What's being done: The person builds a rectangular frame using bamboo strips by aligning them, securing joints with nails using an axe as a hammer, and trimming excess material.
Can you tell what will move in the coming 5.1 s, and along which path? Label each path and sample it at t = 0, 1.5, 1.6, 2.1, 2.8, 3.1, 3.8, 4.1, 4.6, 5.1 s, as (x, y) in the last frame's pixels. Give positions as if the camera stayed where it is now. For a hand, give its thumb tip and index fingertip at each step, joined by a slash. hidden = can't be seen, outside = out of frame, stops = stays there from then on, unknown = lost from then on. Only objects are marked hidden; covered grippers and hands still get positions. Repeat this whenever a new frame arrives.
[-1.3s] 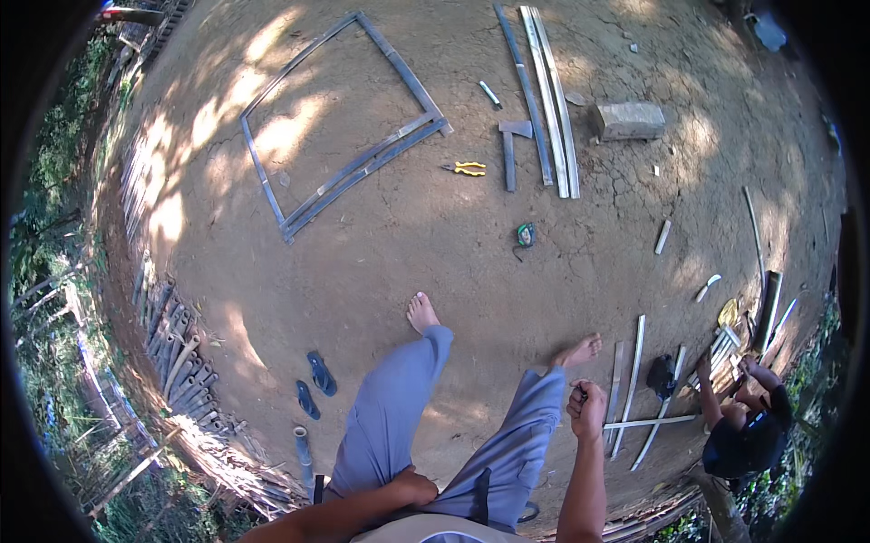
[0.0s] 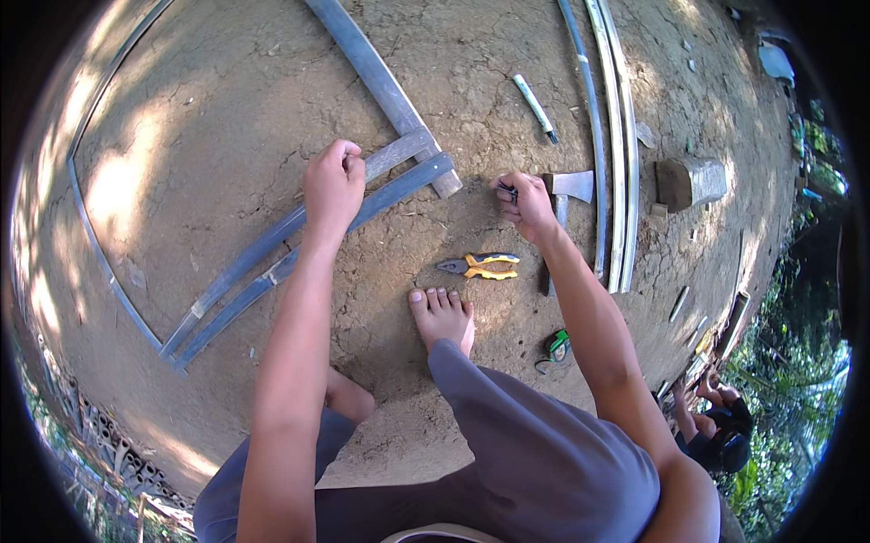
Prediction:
axe with dark handle: (559, 212) (515, 208) (523, 209) (477, 220) (525, 237) (542, 314) (537, 321) stops
bunch of small nails: (508, 193) (574, 291) (581, 277) (585, 239) (559, 207) stops
single small nail: hidden hidden hidden hidden hidden hidden hidden hidden (464, 141) (423, 140)
left hand: (355, 158)/(355, 153) (562, 226)/(531, 229) (573, 233)/(538, 231) (523, 232)/(497, 228) (549, 260)/(530, 245) (515, 270)/(503, 258) (397, 155)/(388, 137) (407, 147)/(403, 133) (416, 153)/(412, 138) (424, 151)/(416, 141)
right hand: (502, 181)/(493, 190) (581, 277)/(574, 279) (585, 266)/(579, 267) (593, 226)/(581, 228) (550, 236)/(539, 225) (545, 302)/(536, 309) (580, 208)/(584, 201) (581, 205)/(584, 204) (463, 147)/(460, 138) (430, 141)/(427, 133)

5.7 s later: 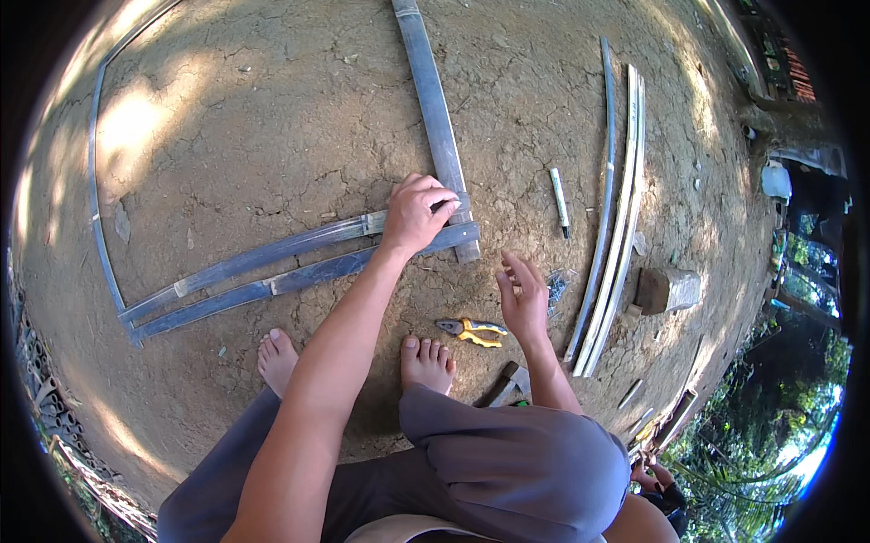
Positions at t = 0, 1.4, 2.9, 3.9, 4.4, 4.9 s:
axe with dark handle: (507, 386) (532, 276) (498, 217) (511, 223) (500, 225) (528, 211)
left hand: (455, 204)/(450, 198) (455, 201)/(451, 195) (459, 203)/(458, 196) (445, 189)/(449, 178) (420, 167)/(418, 153) (418, 171)/(414, 157)
right hand: (502, 273)/(505, 251) (517, 314)/(534, 289) (498, 263)/(517, 229) (503, 263)/(526, 229) (503, 267)/(520, 229) (513, 249)/(541, 206)

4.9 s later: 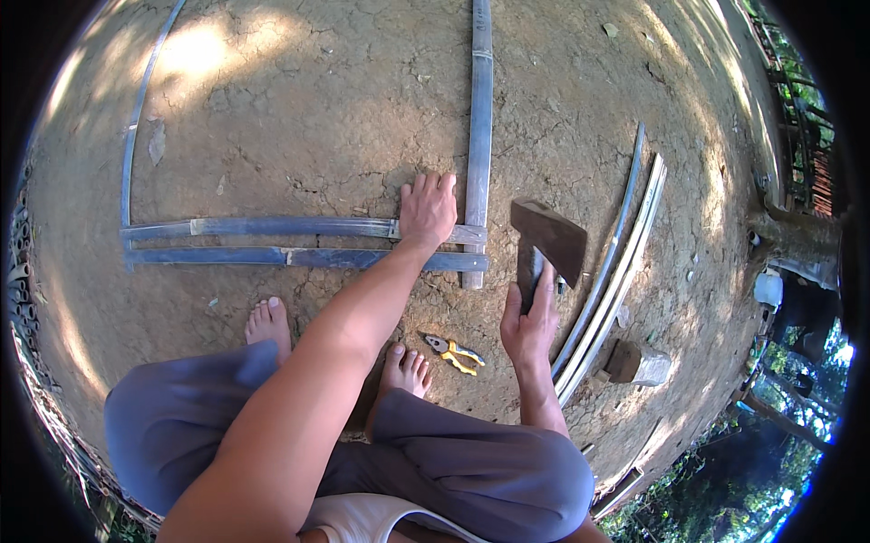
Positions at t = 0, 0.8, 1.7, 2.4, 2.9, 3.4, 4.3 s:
axe with dark handle: (537, 258) (519, 249) (517, 260) (527, 228) (506, 188) (509, 201) (520, 262)
left hand: (448, 196)/(448, 182) (456, 196)/(455, 181) (455, 193)/(454, 179) (445, 188)/(444, 173) (449, 187)/(450, 171) (447, 188)/(448, 171) (449, 170)/(443, 161)
right hand: (515, 287)/(549, 256) (508, 281)/(525, 260) (502, 289)/(520, 264) (507, 273)/(530, 235) (529, 224)/(525, 190) (543, 233)/(536, 197) (527, 300)/(538, 261)

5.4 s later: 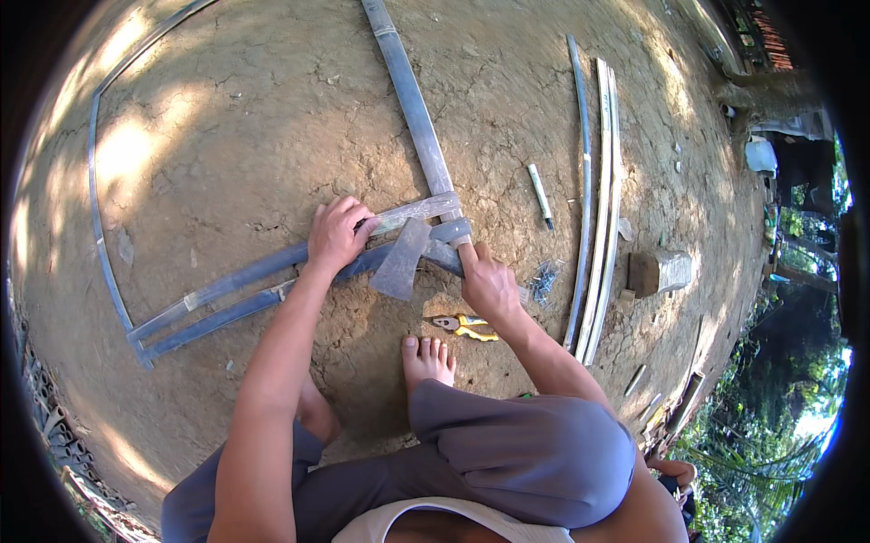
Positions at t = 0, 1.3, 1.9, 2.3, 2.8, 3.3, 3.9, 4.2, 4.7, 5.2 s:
axe with dark handle: (428, 255) (501, 230) (474, 235) (512, 219) (515, 275) (524, 278) (525, 273) (520, 231) (520, 264) (520, 264)
yellow-handled pliers: (461, 326) (461, 326) (461, 326) (461, 326) (461, 326) (461, 326) (461, 326) (461, 326) (457, 321) (484, 202)
rectangular bamboo frame: (279, 262) (279, 261) (279, 261) (279, 261) (287, 255) (246, 268) (239, 272) (326, 220) (326, 224) (327, 230)
left hand: (379, 218)/(367, 218) (433, 216)/(414, 199) (433, 219)/(419, 193) (428, 182)/(406, 172) (433, 157)/(427, 160) (426, 140)/(420, 143) (431, 152)/(421, 149) (425, 149)/(415, 146) (428, 149)/(418, 147) (427, 154)/(418, 153)
right hand: (477, 269)/(473, 251) (487, 254)/(505, 227) (488, 250)/(496, 220) (502, 246)/(518, 220) (503, 294)/(510, 286) (508, 286)/(521, 284) (506, 300)/(522, 285) (510, 268)/(524, 246) (469, 337)/(470, 312) (497, 221)/(496, 194)

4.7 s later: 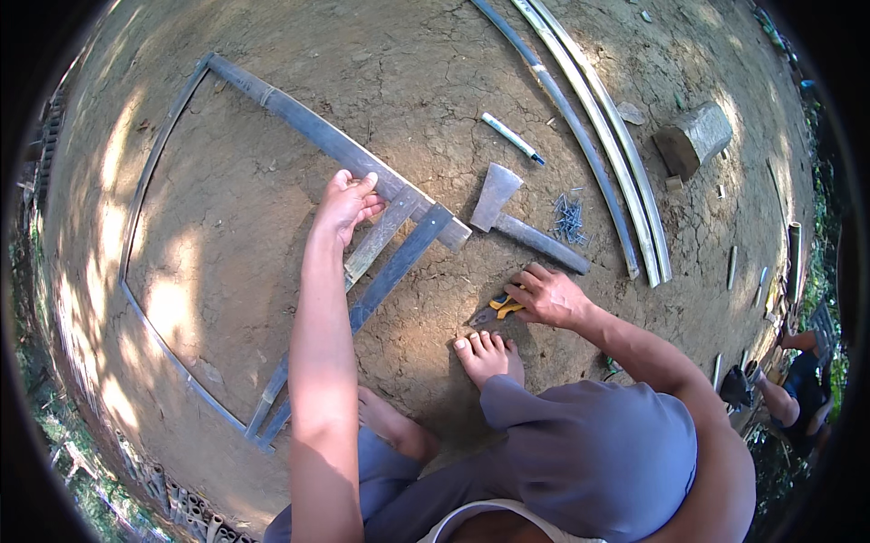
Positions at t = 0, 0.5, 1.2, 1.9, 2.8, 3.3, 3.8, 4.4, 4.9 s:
axe with dark handle: (517, 225) (517, 225) (517, 225) (504, 213) (475, 186) (478, 187) (445, 170) (513, 136) (441, 176)
yellow-handled pliers: (499, 307) (454, 184) (442, 193) stops
rectangular bamboo frame: (348, 278) (354, 281) (325, 326) stops
left hand: (375, 174)/(370, 176) (379, 177)/(374, 180) (384, 208)/(372, 205) (393, 225)/(386, 244) (400, 223)/(396, 239) (402, 221)/(397, 237) stops
right hand: (521, 315)/(510, 290) (481, 193)/(464, 170) (492, 201)/(485, 173) (510, 255)/(517, 222) (470, 214)/(454, 194) (481, 207)/(471, 187) (468, 197)/(461, 165) (481, 190)/(488, 168) (469, 206)/(476, 179)

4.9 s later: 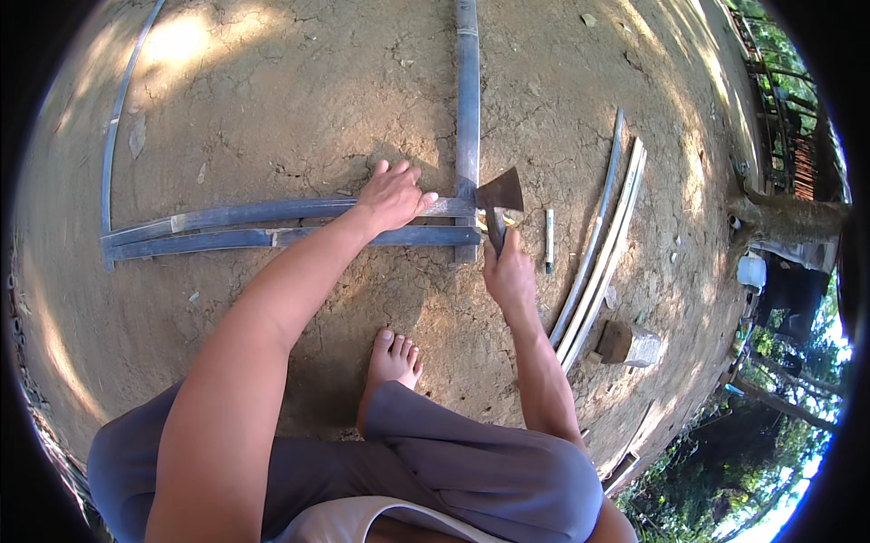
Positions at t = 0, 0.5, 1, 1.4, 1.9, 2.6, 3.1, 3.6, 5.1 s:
axe with dark handle: (496, 210) (495, 241) (480, 324) (485, 351) stops
rectangular bamboo frame: (276, 210) (276, 210) (275, 194) outside outside (254, 237) (190, 247) (190, 247) (251, 269)
left hand: (436, 199)/(409, 204) (429, 206)/(418, 180) (433, 228)/(459, 203) (465, 13)/(550, 4) unknown
right hand: (491, 246)/(511, 236) (474, 261)/(494, 257) (473, 325)/(487, 317) (454, 302)/(468, 285) (454, 319)/(471, 303) (482, 345)/(503, 331) (508, 234)/(509, 212) (517, 233)/(528, 210) (458, 311)/(488, 267)

